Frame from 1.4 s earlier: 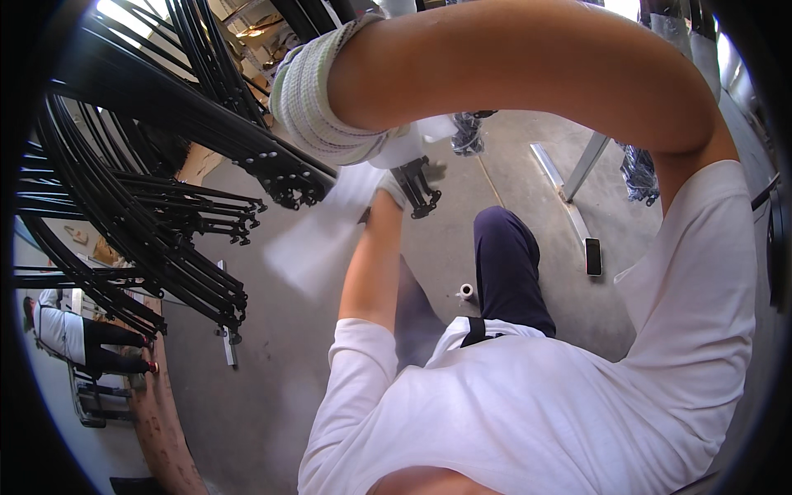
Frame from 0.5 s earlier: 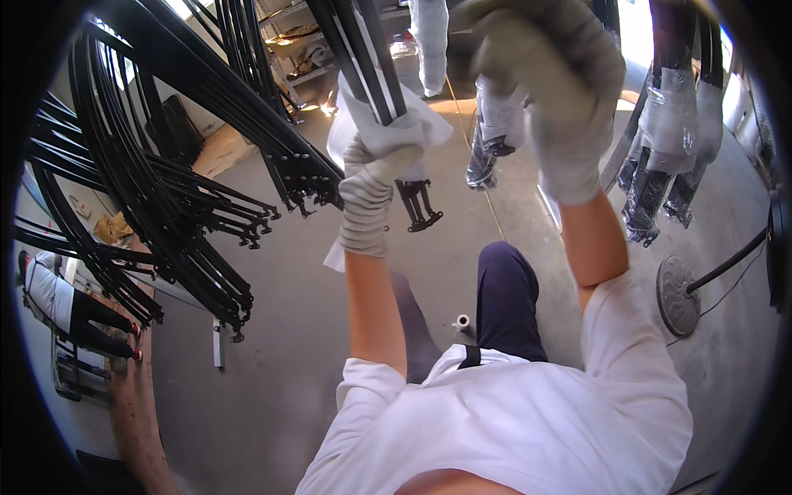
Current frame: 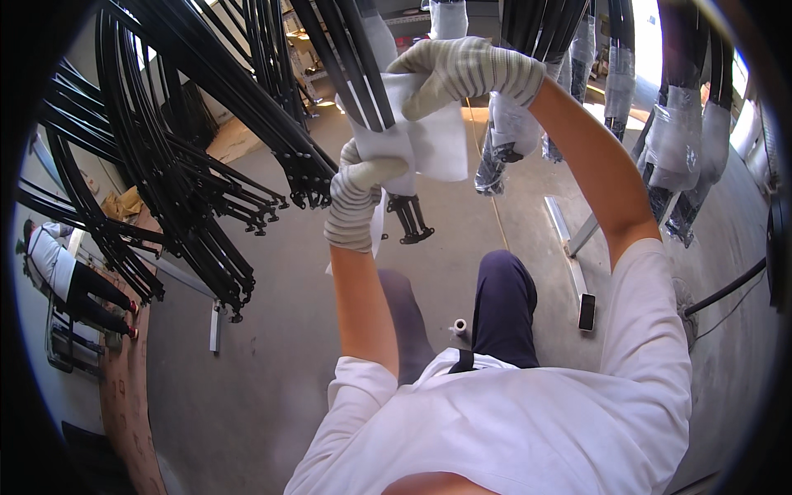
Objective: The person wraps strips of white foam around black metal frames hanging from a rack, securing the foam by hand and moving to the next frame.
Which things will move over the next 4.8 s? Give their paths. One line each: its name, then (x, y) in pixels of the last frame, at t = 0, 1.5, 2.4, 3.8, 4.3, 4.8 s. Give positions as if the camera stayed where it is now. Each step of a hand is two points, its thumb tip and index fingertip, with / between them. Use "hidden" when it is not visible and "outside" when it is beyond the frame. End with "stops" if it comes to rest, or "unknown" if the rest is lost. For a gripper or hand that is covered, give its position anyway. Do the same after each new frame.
white foam strip: (415, 139) (375, 229) (390, 216) (420, 194) (429, 196) (431, 207)
thick bundle of black metal frames: (361, 87) (449, 65) stops
small bunch of black metal frames: (291, 142) (305, 140) (324, 138) (385, 129) (403, 133) (409, 121)
left hand: (399, 167)/(400, 133) (358, 218)/(353, 200) (353, 202)/(349, 202) (385, 181)/(384, 169) (383, 181)/(389, 166) (407, 181)/(405, 155)
right hand: (418, 96)/(388, 83) (238, 109)/(268, 86) (268, 119)/(282, 118) (338, 122)/(343, 118) (361, 108)/(360, 95) (450, 160)/(434, 146)

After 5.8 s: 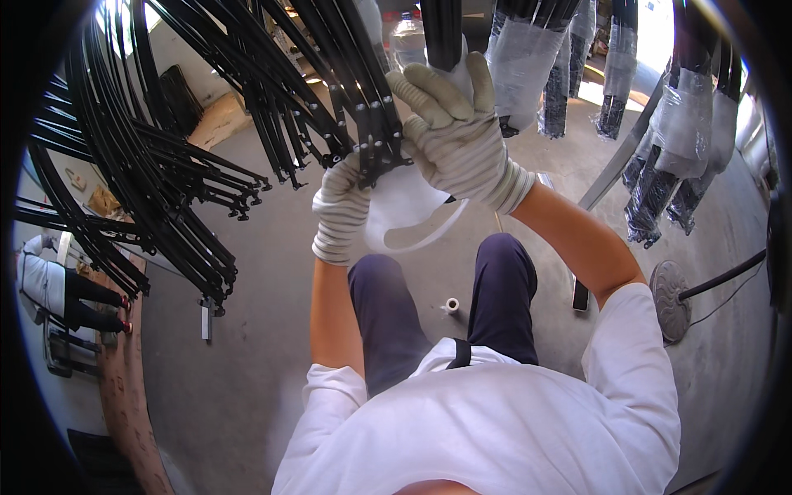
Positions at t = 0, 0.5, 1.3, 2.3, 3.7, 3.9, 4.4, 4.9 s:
white foam strip: (408, 200) (414, 205) (427, 196) (440, 130) (431, 140) (430, 136) (427, 141) (398, 212)
small bunch of black metal frames: (374, 105) (355, 108) (399, 97) (378, 90) (374, 101) (367, 95) (376, 102) (336, 64)
left hand: (375, 172)/(380, 152) (365, 164)/(355, 149) (384, 152)/(387, 132) (366, 161)/(362, 144) (360, 176)/(349, 158) (360, 175)/(341, 162) (348, 180)/(348, 160) (334, 163)/(330, 160)
right hand: (411, 141)/(416, 131) (391, 142)/(391, 134) (450, 154)/(464, 127) (377, 176)/(412, 159) (369, 175)/(361, 181) (386, 178)/(377, 184) (400, 200)/(404, 186) (353, 138)/(351, 129)

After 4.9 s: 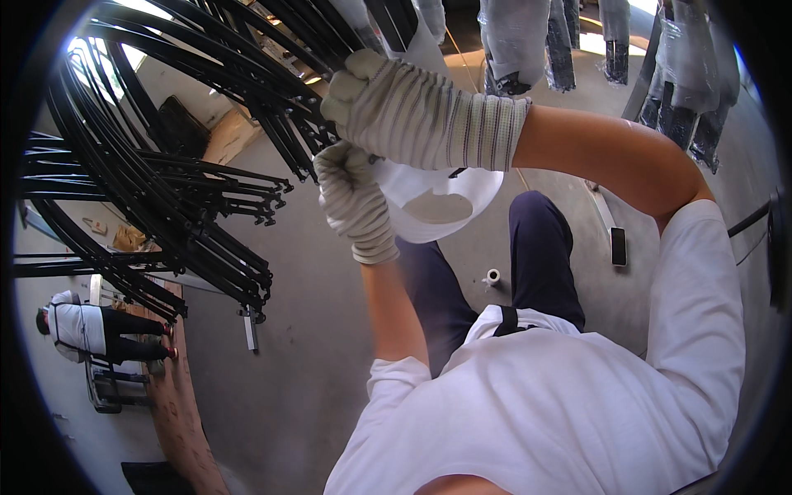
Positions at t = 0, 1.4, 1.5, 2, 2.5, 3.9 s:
white foam strip: (427, 186) (388, 177) (390, 173) (404, 144) (414, 158) (441, 159)
thick bundle of black metal frames: (396, 25) (396, 25) (396, 25) (396, 25) (366, 20) (423, 14)
small bunch of black metal frames: (334, 49) (336, 41) (338, 35) (348, 85) (346, 93) (373, 66)
left hand: (353, 146)/(348, 144) (328, 107)/(324, 97) (325, 106)/(321, 96) (319, 115)/(323, 111) (345, 119)/(330, 119) (385, 98)/(371, 96)
right hand: (368, 117)/(363, 109) (368, 106)/(366, 103) (373, 103)/(367, 102) (375, 17)/(365, 3) (351, 59)/(348, 73) (426, 105)/(406, 79)

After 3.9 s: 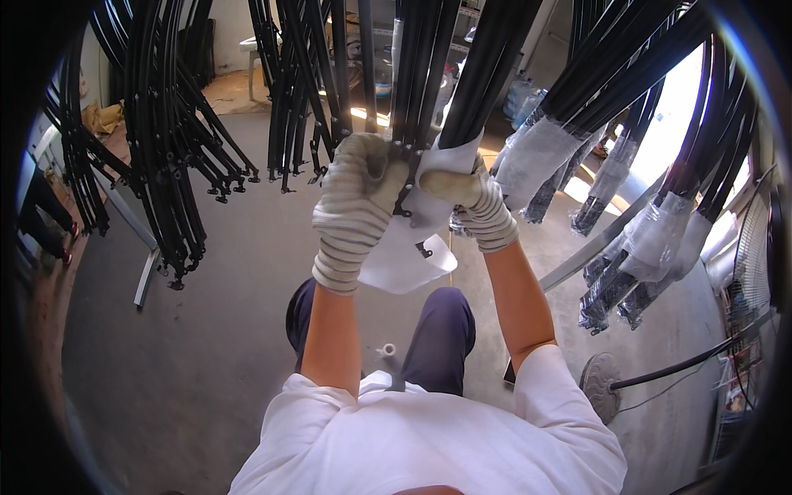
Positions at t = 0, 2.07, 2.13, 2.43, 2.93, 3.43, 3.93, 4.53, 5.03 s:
white foam strip: (415, 235) (402, 220) (403, 223) (394, 244) (398, 269) (392, 275) (400, 227) (407, 239) (371, 196)
thick bundle of black metal frames: (470, 111) (470, 106) (471, 109) (464, 106) (451, 104) (463, 105) (463, 107) (453, 101) (432, 101)
small bunch of black metal frames: (408, 130) (426, 150) (428, 154) (421, 151) (410, 143) (407, 144) (399, 136) (412, 139) (395, 136)
left hand: (400, 161)/(390, 152) (370, 158)/(360, 157) (371, 161)/(366, 153) (379, 196)/(370, 169) (395, 192)/(390, 163) (400, 199)/(381, 158) (398, 185)/(378, 152) (402, 190)/(409, 148) (347, 204)/(348, 193)
right hand: (428, 186)/(424, 155) (426, 171)/(424, 150) (431, 172)/(429, 149) (435, 174)/(427, 147) (410, 172)/(406, 149) (422, 179)/(437, 146) (421, 188)/(421, 167) (413, 184)/(417, 154) (385, 191)/(383, 150)

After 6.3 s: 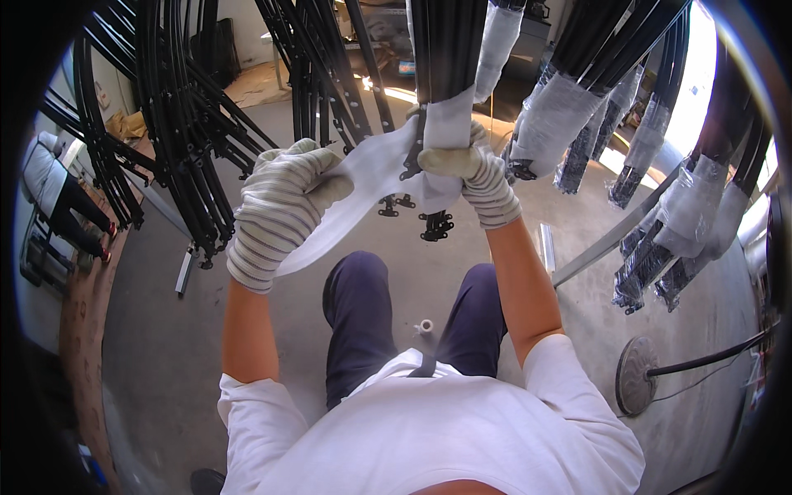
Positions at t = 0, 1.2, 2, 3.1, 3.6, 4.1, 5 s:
white foam strip: (377, 167) (394, 170) (379, 166) (367, 111) (401, 52) (389, 46) (378, 95)
thick bundle of black metal frames: (453, 68) (514, 79) (541, 76) (510, 83) (506, 71) (494, 71) (459, 73)
small bunch of black metal frames: (423, 109) (478, 115) (491, 116) (472, 120) (469, 113) (451, 120) (414, 129)
left hand: (342, 186)/(334, 168) (460, 223)/(441, 175) (513, 159)/(451, 102) (513, 174)/(486, 103) (514, 164)/(475, 114) (500, 158)/(477, 107) (444, 200)/(434, 129)
right hand: (423, 159)/(417, 127) (484, 170)/(476, 128) (511, 172)/(497, 128) (488, 99)/(474, 77) (535, 136)/(538, 137) (532, 169)/(525, 143) (480, 146)/(467, 117)

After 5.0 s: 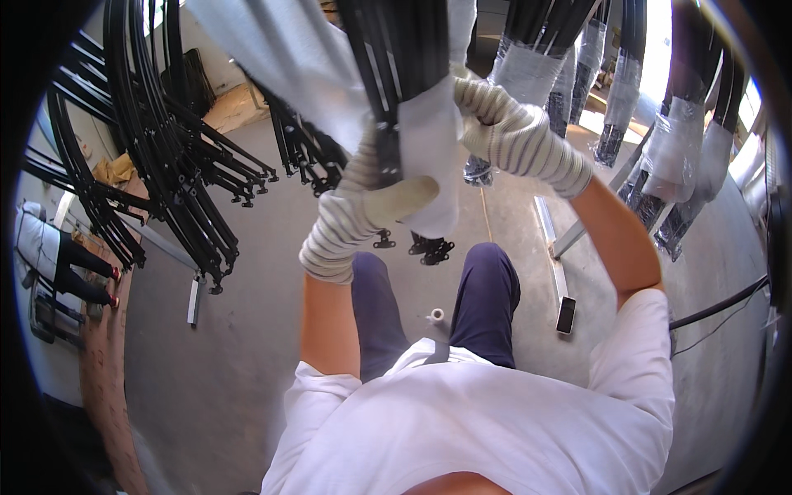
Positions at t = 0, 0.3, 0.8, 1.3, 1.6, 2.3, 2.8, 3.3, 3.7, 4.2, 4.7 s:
white foam strip: (346, 99) (377, 96) (371, 116) (369, 105) (362, 72) (404, 138) (364, 91) (415, 132) (396, 123) (406, 121) (431, 113)
thick bundle of black metal frames: (418, 64) (463, 48) (470, 46) (458, 47) (444, 53) (412, 60) (417, 58) (412, 62) (322, 57) (342, 50) (392, 52)
small bunch of black metal frames: (386, 124) (422, 107) (428, 101) (419, 104) (409, 107) (383, 107) (387, 104) (385, 112) (311, 102) (333, 86) (379, 83)
left hand: (425, 185)/(406, 121) (453, 168)/(420, 105) (361, 158)/(336, 146) (400, 151)/(396, 125) (383, 107)/(383, 106) (365, 146)/(376, 145) (389, 133)/(399, 128) (383, 110)/(397, 107) (339, 101)/(357, 96) (323, 130)/(351, 109) (452, 104)/(363, 46)
right hand: (451, 129)/(434, 104) (438, 115)/(432, 98) (438, 101)/(432, 96) (427, 115)/(402, 98) (421, 109)/(409, 105) (423, 99)/(420, 70) (400, 110)/(399, 93) (456, 97)/(449, 89) (420, 157)/(402, 160) (432, 111)/(425, 108) (467, 89)/(450, 81)

